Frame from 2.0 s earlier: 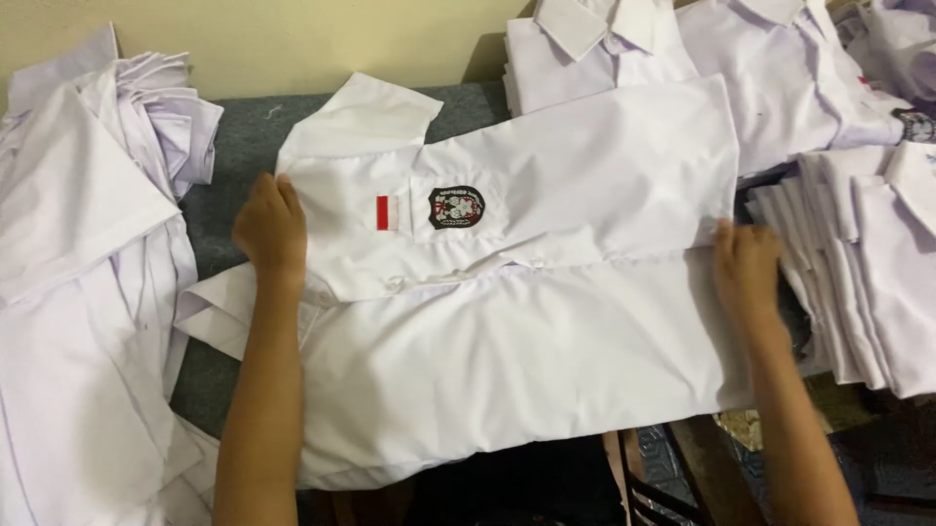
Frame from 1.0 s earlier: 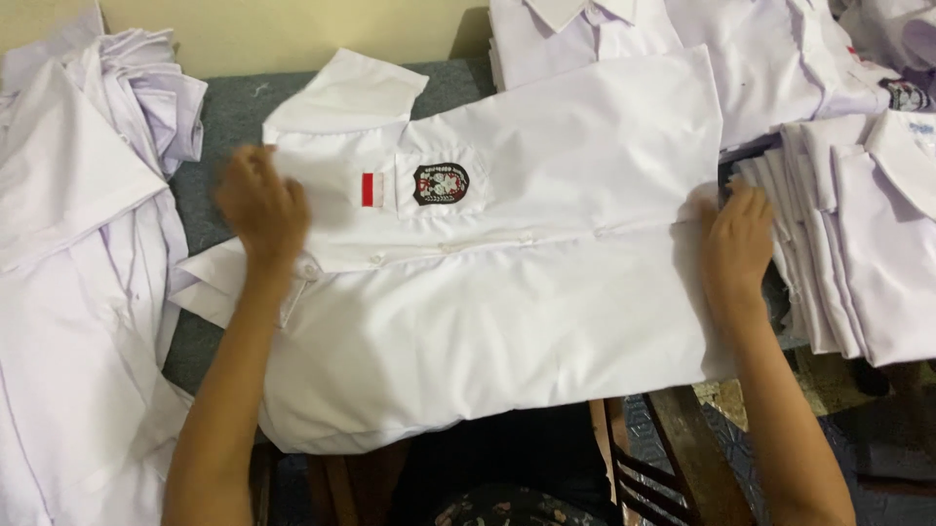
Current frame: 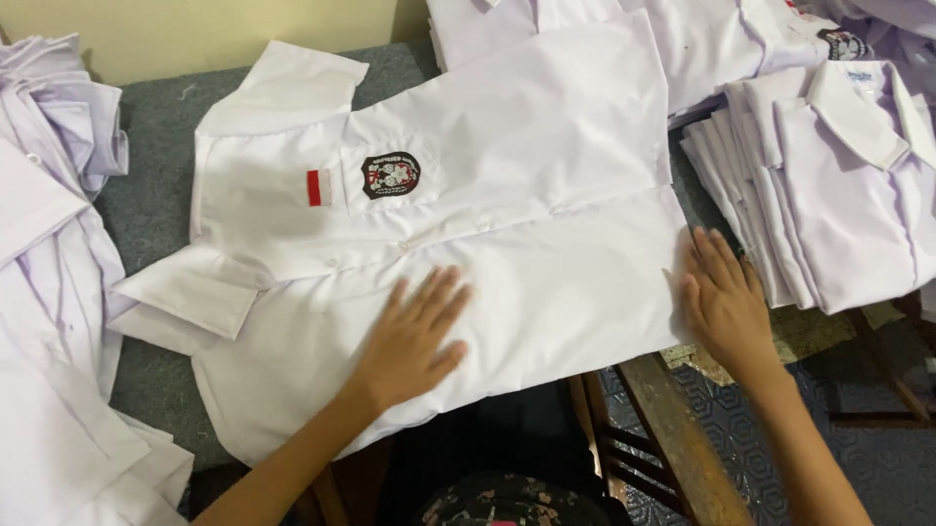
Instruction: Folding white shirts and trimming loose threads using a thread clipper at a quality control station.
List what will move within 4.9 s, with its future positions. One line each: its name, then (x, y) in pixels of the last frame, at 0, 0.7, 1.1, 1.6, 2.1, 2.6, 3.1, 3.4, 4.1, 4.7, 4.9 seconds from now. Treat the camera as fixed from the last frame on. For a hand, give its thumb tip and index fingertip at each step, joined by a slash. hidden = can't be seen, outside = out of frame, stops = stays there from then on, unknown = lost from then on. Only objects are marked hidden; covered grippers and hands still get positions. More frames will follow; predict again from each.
left hand: (464, 344)/(474, 290) (593, 262)/(627, 238) stops
right hand: (686, 280)/(685, 250) (636, 308)/(620, 293) (627, 305)/(619, 295) (636, 304)/(628, 290) (617, 275)/(624, 271) (692, 245)/(690, 255) (619, 277)/(623, 269) (615, 275)/(627, 274) (649, 275)/(656, 262) (574, 313)/(575, 309) (647, 291)/(649, 290)

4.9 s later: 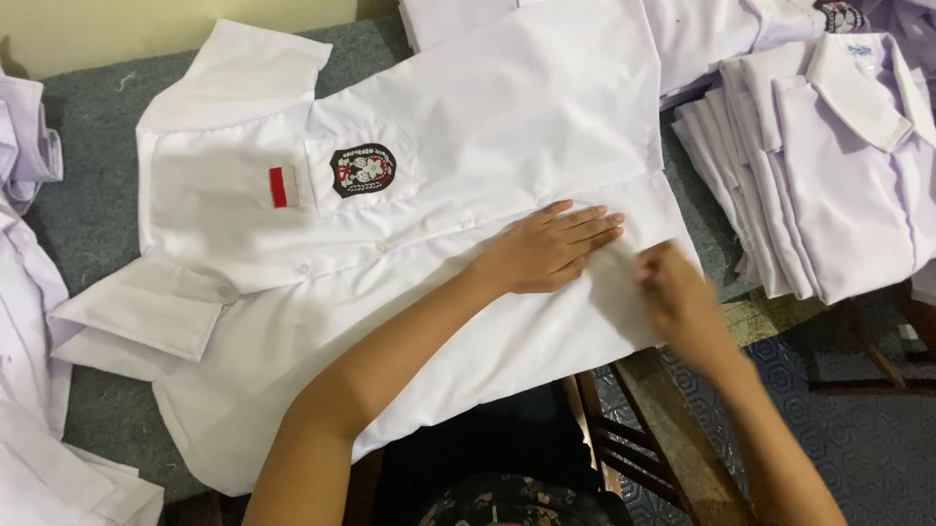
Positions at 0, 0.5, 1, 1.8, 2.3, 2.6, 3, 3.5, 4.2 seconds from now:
right hand: (645, 286)/(646, 285) (594, 377)/(583, 340) (600, 365)/(588, 352) (602, 371)/(598, 361) (636, 351)/(627, 335) (604, 378)/(602, 362) (600, 371)/(605, 365) (621, 368)/(615, 361) (611, 391)/(605, 362)

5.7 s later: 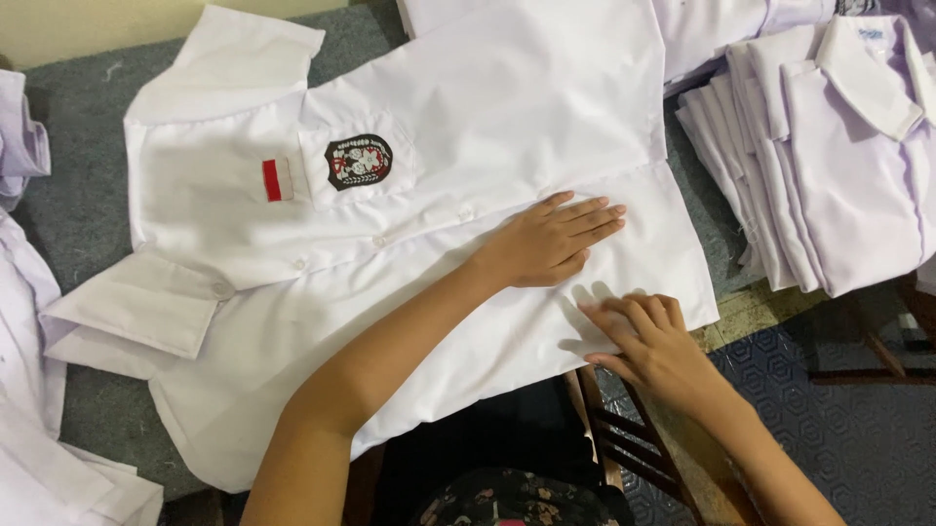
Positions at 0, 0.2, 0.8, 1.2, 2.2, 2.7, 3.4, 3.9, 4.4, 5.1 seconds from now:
left hand: (583, 253)/(621, 222) (583, 252)/(620, 222) (585, 251)/(624, 221) (584, 252)/(623, 222) (583, 249)/(623, 222) (584, 251)/(623, 221) (585, 250)/(623, 221) (584, 251)/(623, 220) (586, 249)/(622, 221) (623, 399)/(625, 387)
right hand: (589, 359)/(583, 313) (596, 330)/(593, 297) (569, 309)/(574, 302) (666, 259)/(655, 263) (591, 288)/(595, 286) (580, 324)/(571, 311) (584, 337)/(577, 326) (564, 311)/(568, 307) (607, 300)/(602, 288) (589, 239)/(579, 232)

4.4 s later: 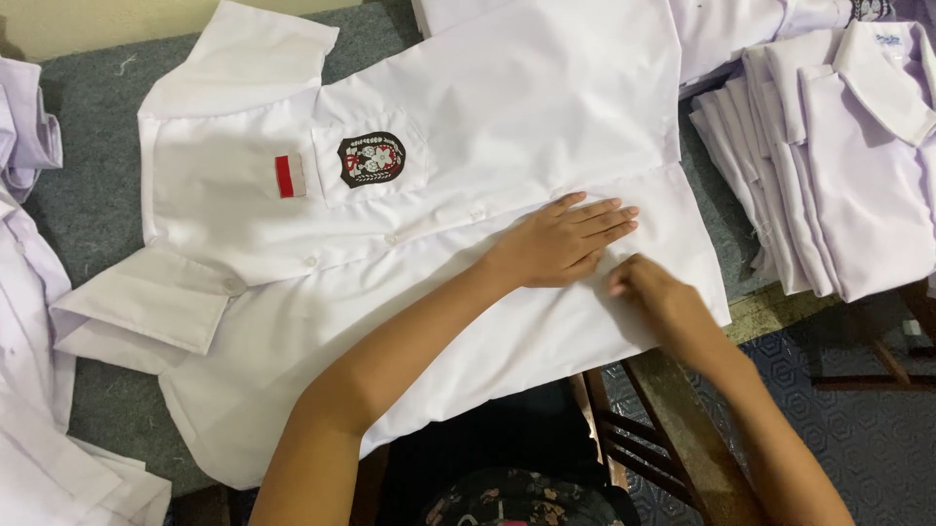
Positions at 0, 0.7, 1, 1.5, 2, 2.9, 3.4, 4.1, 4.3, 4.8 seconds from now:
left hand: (597, 252)/(634, 225) (635, 403)/(636, 391) (475, 218)/(466, 221) (476, 226)/(462, 212) (467, 206)/(462, 210) (474, 199)/(469, 205) (473, 199)/(469, 206) (472, 199)/(468, 204) (472, 199)/(468, 205) (470, 208)/(471, 205)
right hand: (618, 303)/(612, 291) (600, 242)/(591, 235) (517, 245)/(507, 235) (507, 221)/(493, 221) (497, 221)/(485, 217) (483, 223)/(484, 214) (485, 219)/(484, 217) (479, 224)/(487, 219) (477, 219)/(488, 217) (479, 213)/(491, 215)

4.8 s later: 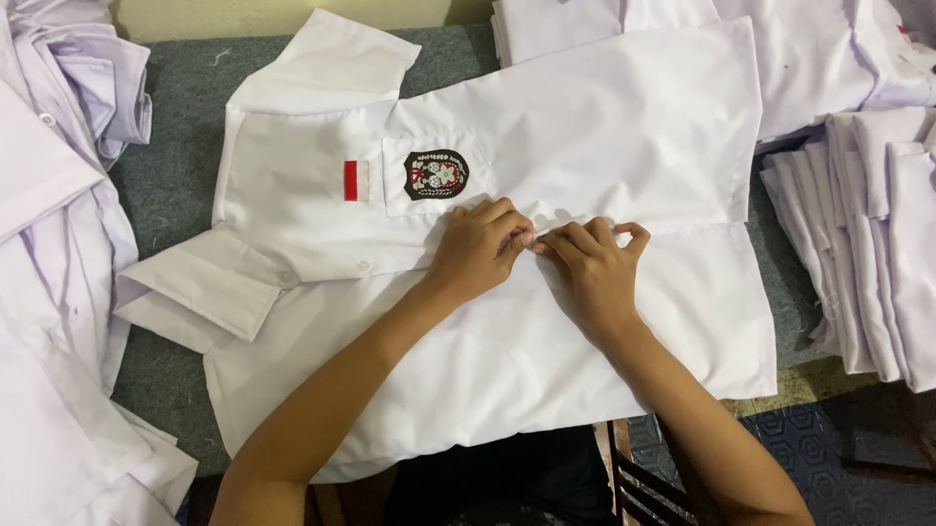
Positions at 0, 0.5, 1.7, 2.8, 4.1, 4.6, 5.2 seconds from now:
left hand: (527, 236)/(527, 232) (529, 248)/(531, 230) (521, 243)/(519, 245) (521, 245)/(510, 255) (522, 244)/(507, 253) (524, 242)/(505, 254) (532, 258)/(518, 259)
right hand: (537, 243)/(547, 246) (536, 245)/(546, 243) (538, 245)/(540, 237) (537, 248)/(541, 245) (538, 249)/(538, 246) (536, 253)/(537, 251) (607, 211)/(617, 204)

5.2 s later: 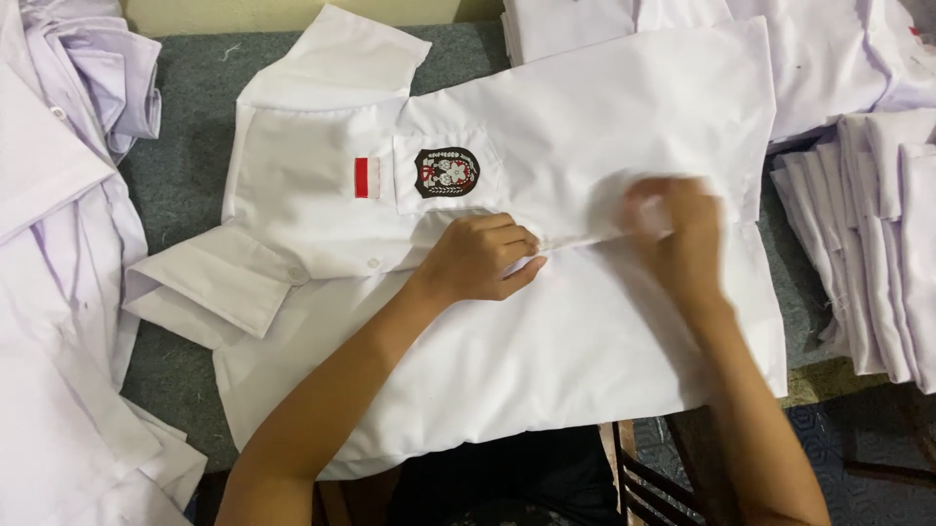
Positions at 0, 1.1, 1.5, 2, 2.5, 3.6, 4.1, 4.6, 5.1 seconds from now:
left hand: (542, 258)/(528, 259) (562, 299)/(585, 261) (577, 282)/(592, 269) (606, 231)/(598, 224) (606, 229)/(602, 225) (605, 229)/(604, 226) (604, 230)/(602, 229) (604, 228)/(599, 235) (608, 224)/(600, 227)
right hand: (618, 212)/(628, 205) (719, 203)/(721, 197) (631, 239)/(632, 229) (640, 230)/(633, 231) (621, 239)/(622, 225) (614, 238)/(623, 230) (615, 236)/(624, 230) (621, 231)/(629, 231) (625, 225)/(631, 232)

